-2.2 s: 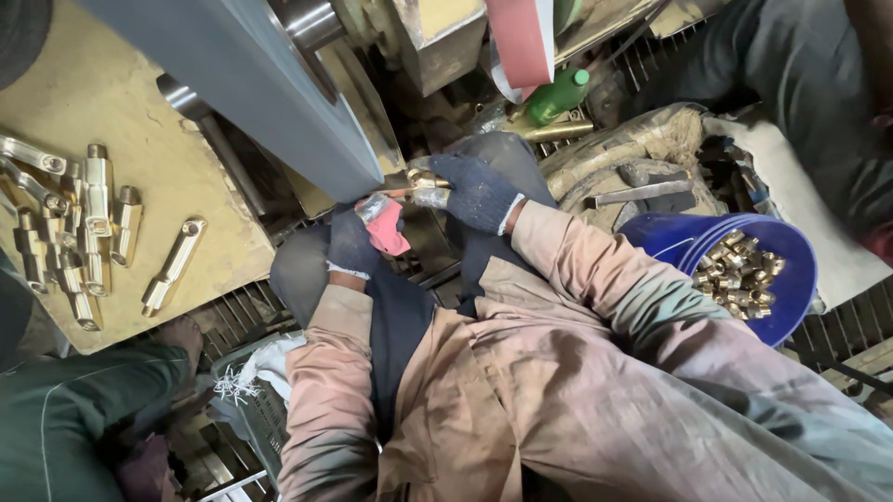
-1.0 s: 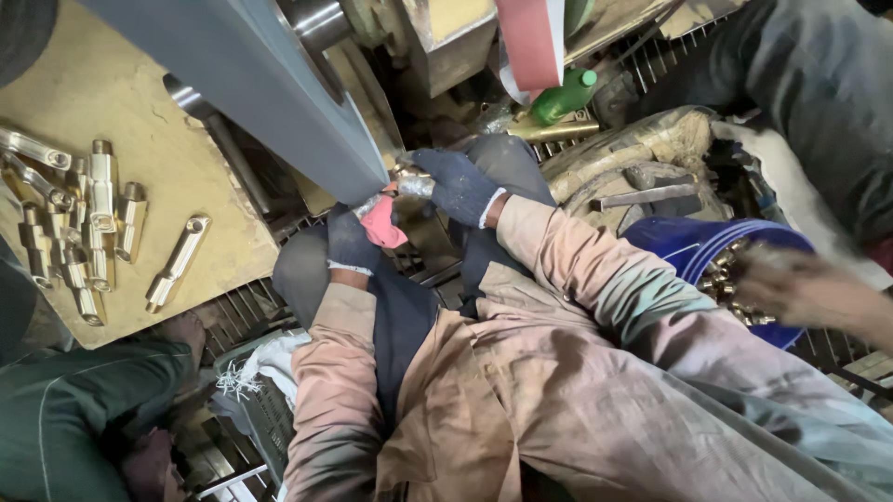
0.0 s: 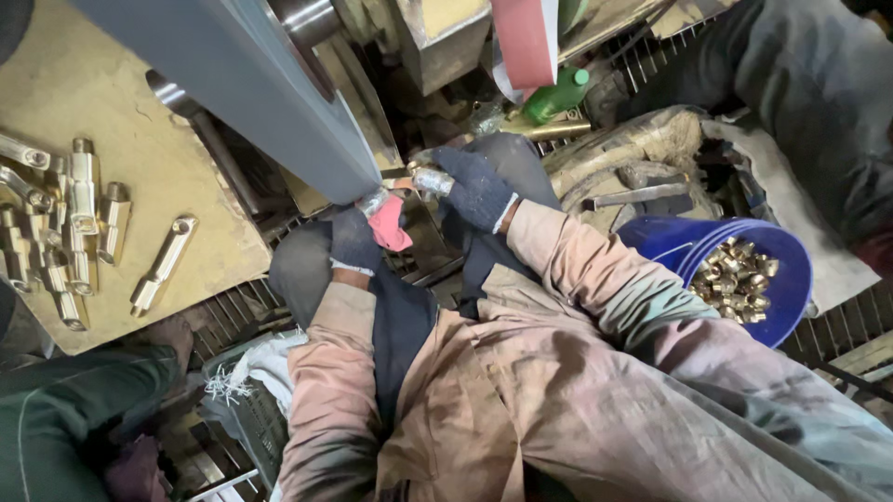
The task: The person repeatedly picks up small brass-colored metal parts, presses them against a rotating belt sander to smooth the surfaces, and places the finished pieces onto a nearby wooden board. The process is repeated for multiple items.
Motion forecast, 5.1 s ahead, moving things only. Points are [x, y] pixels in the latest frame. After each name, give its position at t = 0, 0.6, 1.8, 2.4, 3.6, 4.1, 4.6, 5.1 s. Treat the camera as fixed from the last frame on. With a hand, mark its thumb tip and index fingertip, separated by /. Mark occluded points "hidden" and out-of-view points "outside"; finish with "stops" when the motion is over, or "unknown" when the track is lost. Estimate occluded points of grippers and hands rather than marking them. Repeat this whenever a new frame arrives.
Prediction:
brass faucet body with threaded end: [400, 183] [395, 181] [440, 241] [395, 185] [388, 220] [390, 224] [400, 263] [396, 278]
left hand: [404, 229]/[397, 202] [397, 233]/[387, 212] [413, 276]/[402, 255] [395, 225]/[390, 209] [365, 215]/[368, 204] [358, 204]/[361, 197] [371, 261]/[379, 253] [366, 267]/[372, 260]
right hand: [425, 179]/[422, 163] [414, 177]/[409, 161] [471, 267]/[458, 220] [419, 187]/[414, 162] [397, 256]/[397, 226] [402, 241]/[390, 235] [424, 302]/[416, 263] [429, 324]/[401, 266]

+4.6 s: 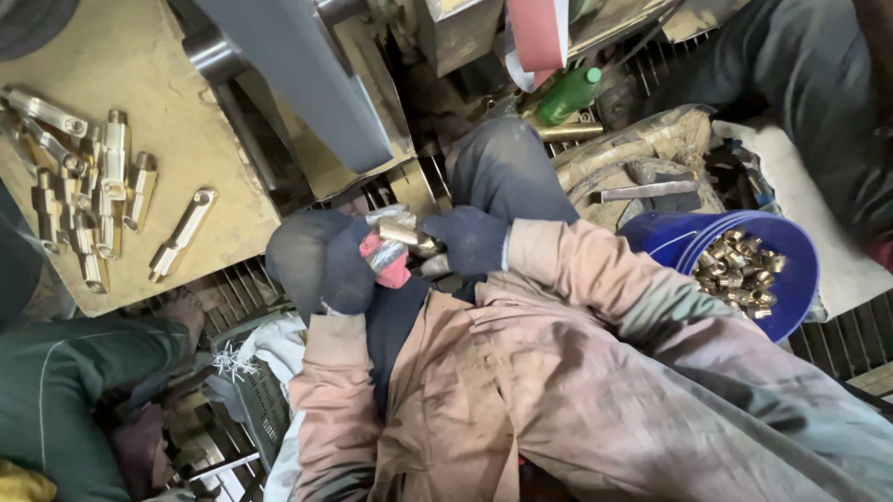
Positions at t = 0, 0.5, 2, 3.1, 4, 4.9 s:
brass faucet body with threaded end: [407, 236] [402, 247] [415, 162] [403, 156] [407, 187] [420, 213]
left hand: [380, 231]/[388, 225] [374, 237]/[381, 231] [409, 208]/[401, 194] [408, 202]/[403, 183] [404, 224]/[403, 199] [407, 241]/[413, 210]
right hand: [429, 274]/[423, 236] [432, 291]/[407, 232] [434, 171]/[427, 138] [412, 153]/[411, 132] [424, 198]/[424, 165] [446, 253]/[432, 200]

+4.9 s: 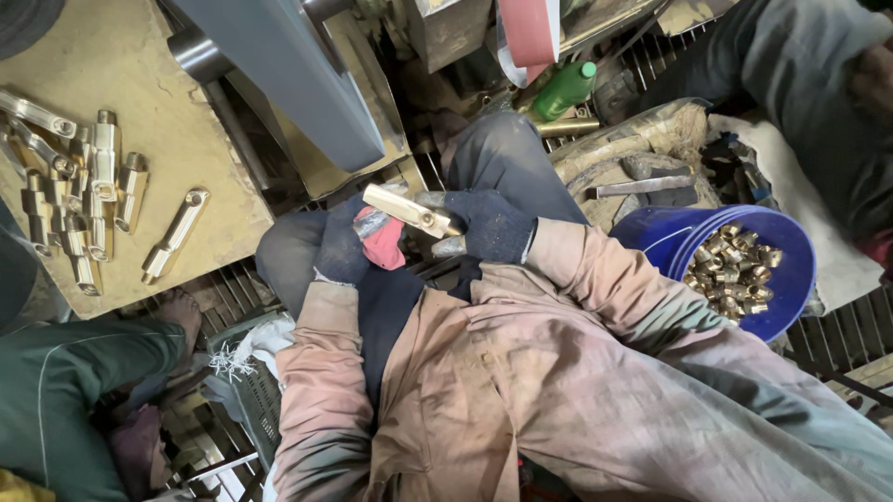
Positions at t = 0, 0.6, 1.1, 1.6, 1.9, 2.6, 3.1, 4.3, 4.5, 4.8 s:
brass faucet body with threaded end: [412, 212] [408, 171] [401, 161] [433, 226] [430, 222] [432, 224] [402, 191] [418, 221] [419, 232] [387, 243]
left hand: [400, 240]/[405, 209] [404, 207]/[406, 180] [401, 197]/[401, 174] [398, 259]/[396, 242] [396, 254]/[395, 239] [395, 250]/[394, 242] [372, 230]/[372, 225] [391, 263]/[391, 255] [382, 273]/[385, 260] [357, 288]/[378, 281]
right hand: [439, 252]/[424, 199] [417, 184]/[423, 157] [413, 164]/[421, 148] [466, 232]/[447, 195] [463, 232]/[441, 198] [467, 232]/[445, 197] [427, 190]/[414, 168] [432, 208]/[408, 181] [434, 216]/[406, 172] [431, 181]/[406, 177]

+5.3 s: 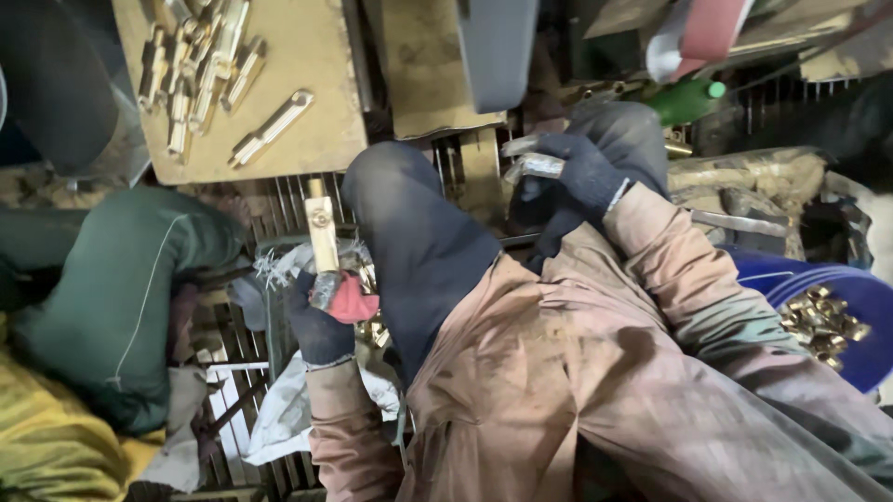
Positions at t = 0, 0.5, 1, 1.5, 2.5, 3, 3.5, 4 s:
brass faucet body with threaded end: [322, 231] [340, 325] [339, 323] [336, 321] hidden hidden hidden hidden
brass faucet body with threaded end: [244, 74] [244, 74] hidden hidden [251, 68] [240, 84] [219, 75] [354, 186]
left hand: [301, 276]/[327, 270] [379, 315]/[367, 309] [391, 332]/[375, 315] [350, 310]/[350, 303] [256, 56]/[249, 27] [268, 64]/[267, 54] [223, 74]/[217, 51] [310, 199]/[310, 172]
right hand: [527, 161]/[508, 149] [509, 172]/[499, 166] [490, 179]/[484, 176] [494, 177]/[491, 173] [507, 182]/[507, 167] [506, 180]/[498, 168] [510, 182]/[506, 178] [510, 200]/[497, 178]

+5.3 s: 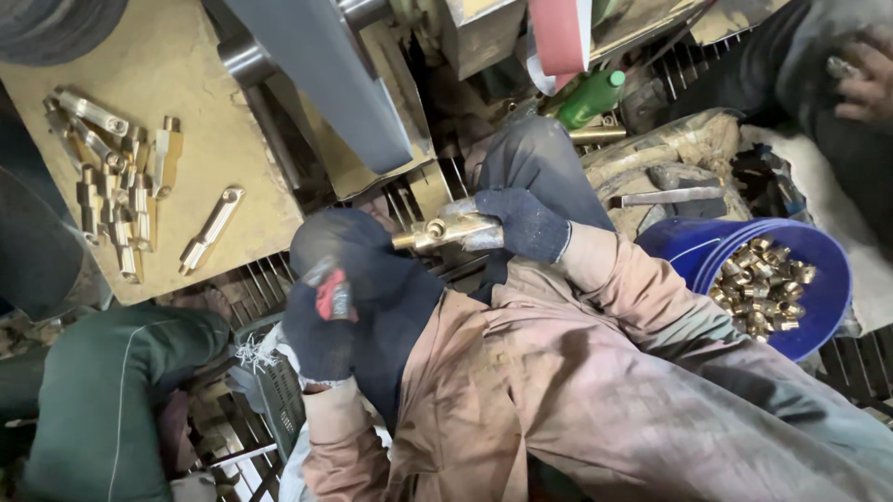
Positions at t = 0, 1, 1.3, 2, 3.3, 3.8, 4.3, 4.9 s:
brass faucet body with threaded end: [445, 230] [428, 163] [428, 157] [423, 169] [431, 186] [404, 209] [392, 179] [391, 177]
left hand: [344, 292]/[323, 264] [400, 186]/[401, 189] [402, 184]/[402, 185] [399, 189]/[400, 184] [414, 207]/[430, 200] [365, 215]/[383, 211] [358, 177]/[373, 175] [373, 192]/[372, 180]
right hand: [468, 247]/[450, 211] [445, 153]/[441, 140] [444, 143]/[439, 135] [456, 159]/[444, 140] [438, 193]/[441, 172] [442, 210]/[432, 183] [425, 162]/[423, 158] [419, 143]/[413, 153]

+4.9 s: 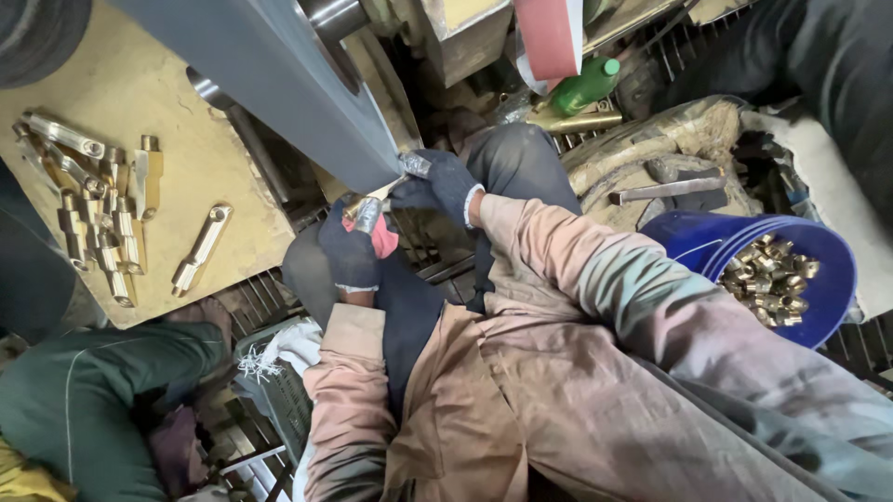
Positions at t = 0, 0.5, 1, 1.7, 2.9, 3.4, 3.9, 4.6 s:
brass faucet body with threaded end: [381, 192] [387, 195] [438, 247] [455, 294] [403, 179] [400, 179] [395, 189] [358, 222]
left hand: [363, 209]/[361, 196] [378, 211]/[379, 207] [400, 273]/[417, 268] [405, 293]/[410, 272] [354, 190]/[367, 187] [379, 184]/[388, 184] [408, 200]/[408, 197] [346, 240]/[338, 241]
right hand: [407, 157]/[402, 167] [406, 162]/[401, 176] [467, 247]/[445, 206] [464, 282]/[449, 292] [425, 174]/[411, 156] [418, 185]/[412, 154] [404, 202]/[413, 164] [400, 213]/[386, 207]

